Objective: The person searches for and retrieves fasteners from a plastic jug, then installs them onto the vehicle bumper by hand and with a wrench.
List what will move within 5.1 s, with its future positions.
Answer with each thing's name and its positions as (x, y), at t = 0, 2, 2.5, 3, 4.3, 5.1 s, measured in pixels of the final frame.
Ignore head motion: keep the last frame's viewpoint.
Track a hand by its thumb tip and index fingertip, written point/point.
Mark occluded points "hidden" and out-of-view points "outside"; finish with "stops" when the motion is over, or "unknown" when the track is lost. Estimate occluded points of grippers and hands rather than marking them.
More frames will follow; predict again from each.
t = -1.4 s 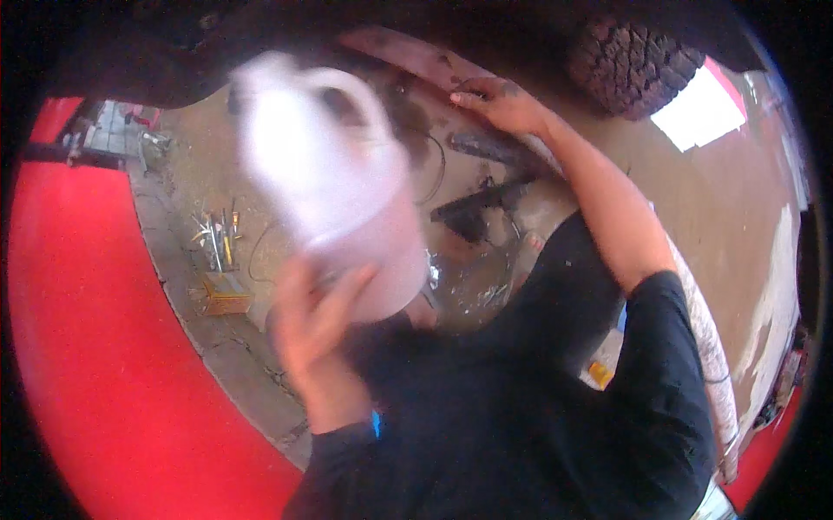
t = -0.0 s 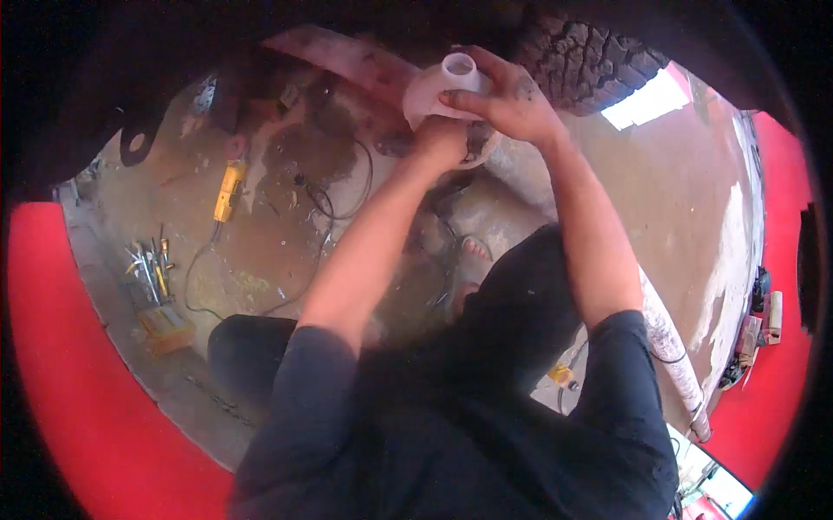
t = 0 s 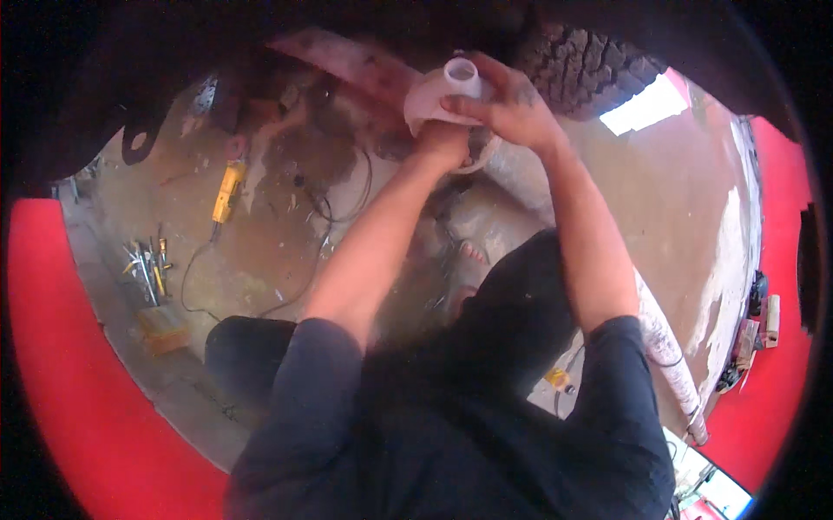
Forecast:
left hand: (468, 126)/(471, 108) (57, 284)/(65, 135) (468, 227)/(479, 186) outside unknown
right hand: (450, 103)/(460, 61) (461, 85)/(468, 52) (457, 91)/(466, 56) (450, 92)/(461, 53) (464, 93)/(465, 59) (440, 100)/(447, 65)

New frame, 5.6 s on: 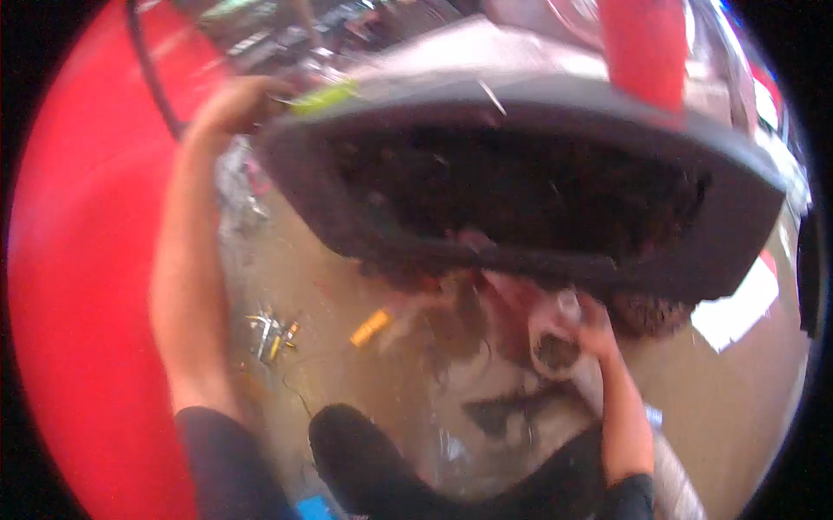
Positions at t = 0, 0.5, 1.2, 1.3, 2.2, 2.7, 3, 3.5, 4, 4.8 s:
cut-open white plastic jug of fasteners: (556, 337) (562, 329) (524, 346) (516, 350) (493, 367) (497, 369) (500, 359) (488, 357) stops
left hand: (284, 80)/(285, 91) (360, 349)/(377, 319) (535, 359)/(544, 342) (525, 367)/(538, 346) (521, 371)/(522, 357) (522, 372)/(524, 356) (534, 393)/(532, 391) (514, 349)/(515, 333) (517, 352)/(515, 343) (519, 342)/(518, 338)
right hand: (556, 316)/(568, 286) (564, 309)/(574, 287) (520, 340)/(528, 312) (515, 344)/(523, 317) (497, 363)/(505, 338) (491, 356)/(505, 336) (500, 346)/(515, 327) (486, 350)/(502, 327) (483, 356)/(502, 330) (497, 343)/(505, 323)

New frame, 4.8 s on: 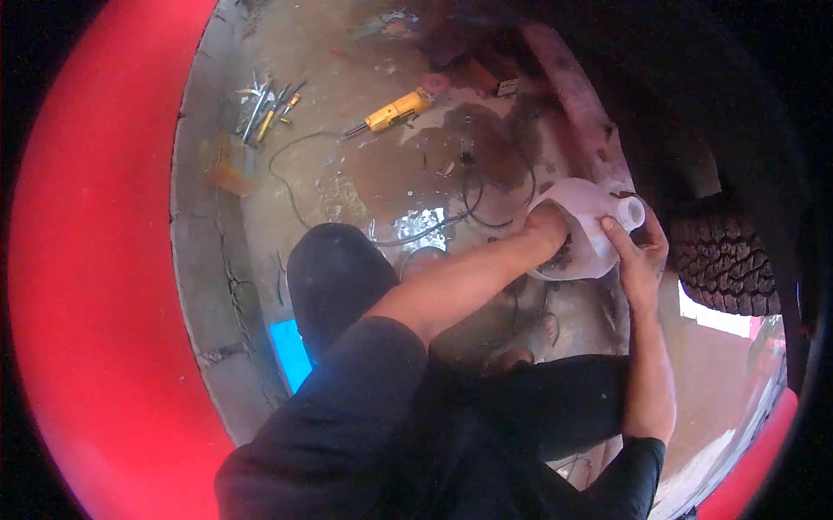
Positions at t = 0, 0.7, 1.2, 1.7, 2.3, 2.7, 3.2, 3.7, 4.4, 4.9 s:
cut-open white plastic jug of fasteners: (579, 230) (593, 224) (529, 230) (320, 168) (244, 221) (356, 167) (589, 331) (589, 300) (588, 293) (600, 271)
left hand: (597, 212)/(595, 205) (576, 251)/(582, 243) (576, 195)/(597, 174) (291, 148)/(294, 122) (218, 191)/(217, 177) (313, 156)/(318, 140) (628, 316)/(645, 311) (541, 328)/(547, 323) (571, 278)/(582, 257) (585, 249)/(600, 222)
right hand: (606, 219)/(618, 195) (624, 208)/(635, 194) (551, 185)/(581, 151) (386, 170)/(409, 111) (600, 233)/(606, 211) (544, 201)/(552, 171) (614, 268)/(614, 243) (621, 253)/(619, 240) (623, 247)/(622, 227) (641, 243)/(639, 229)

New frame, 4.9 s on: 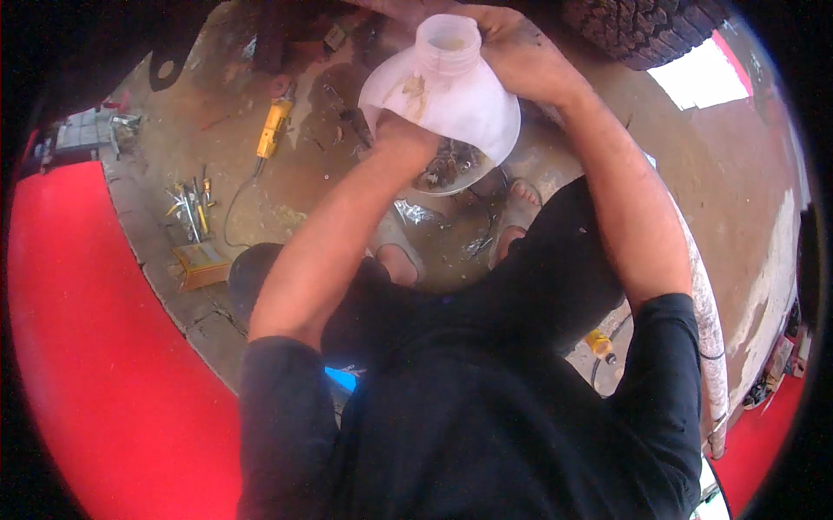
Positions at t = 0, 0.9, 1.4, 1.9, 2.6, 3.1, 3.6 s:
cut-open white plastic jug of fasteners: (440, 108) (465, 102) (463, 100) (476, 89) (481, 90) (471, 93) (313, 124)
left hand: (448, 101)/(443, 68) (484, 77)/(487, 57) (480, 92)/(469, 59) (483, 91)/(485, 60) (461, 72)/(477, 72) (359, 97)/(333, 47) (227, 155)/(216, 139)
right hand: (448, 48)/(442, 39) (456, 33)/(451, 32) (460, 34)/(455, 31) (472, 35)/(466, 15) (478, 34)/(475, 14) (457, 28)/(449, 7) (255, 103)/(240, 83)

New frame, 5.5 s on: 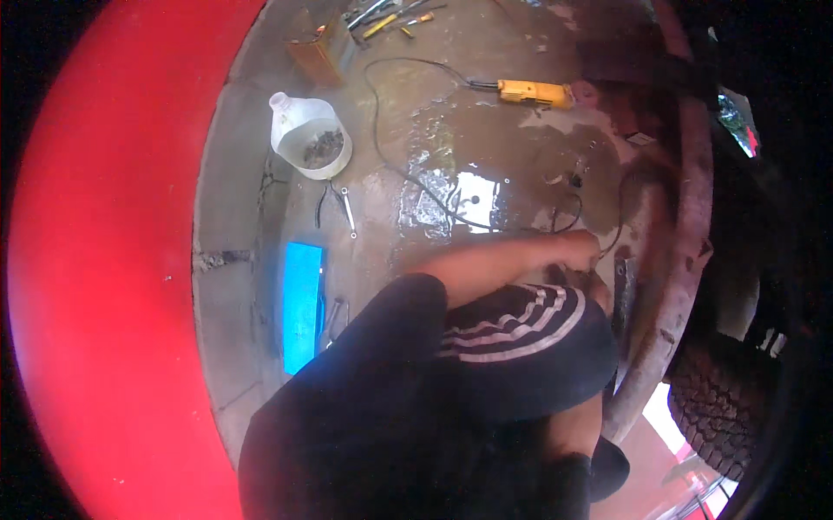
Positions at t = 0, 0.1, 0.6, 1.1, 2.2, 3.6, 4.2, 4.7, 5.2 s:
small oil bottle with yellow label: (484, 492) (484, 492) (484, 492) (484, 492) (484, 492) (484, 492) (539, 514) (694, 440) (692, 308)
left hand: (579, 264)/(586, 261) (576, 263)/(582, 260) (574, 258)/(579, 249) (584, 257)/(581, 244) (329, 292)/(327, 283) (659, 336)/(677, 297) (398, 232)/(402, 182) (663, 390)/(726, 363) (666, 327)/(705, 283)
right hand: (591, 267)/(585, 258) (584, 266)/(579, 259) (588, 246)/(581, 241) (582, 264)/(588, 248) (694, 369)/(703, 357) (480, 490)/(478, 492) (557, 513)/(555, 516) (693, 441)/(708, 435) (722, 363)/(720, 347)

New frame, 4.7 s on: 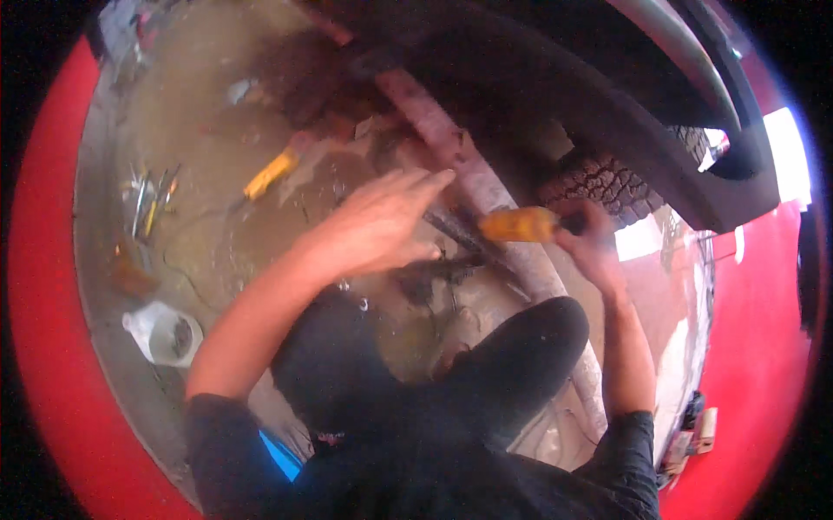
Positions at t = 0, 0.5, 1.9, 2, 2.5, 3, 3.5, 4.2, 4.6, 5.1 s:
small oil bottle with yellow label: (526, 225) (417, 183) (407, 165) (404, 164) (400, 162) (362, 154) (257, 273) (236, 370) stops
small metal bolt: hidden (492, 170) (448, 187) (447, 186) (434, 188) (443, 188) (486, 181) (441, 83) (443, 86) (438, 81)
left hand: (431, 240)/(447, 169) (416, 212)/(417, 159) (379, 166)/(417, 141) (374, 162)/(413, 139) (373, 158)/(412, 137) (344, 171)/(365, 123) (265, 271)/(242, 259) (240, 368)/(225, 367) (244, 368)/(228, 366) (262, 392)/(238, 388)
right hand: (554, 226)/(566, 207) (491, 171)/(481, 168) (453, 192)/(455, 186) (454, 192)/(456, 185) (444, 195)/(446, 190) (451, 185)/(449, 181) (488, 183)/(488, 179) (442, 88)/(440, 80) stops

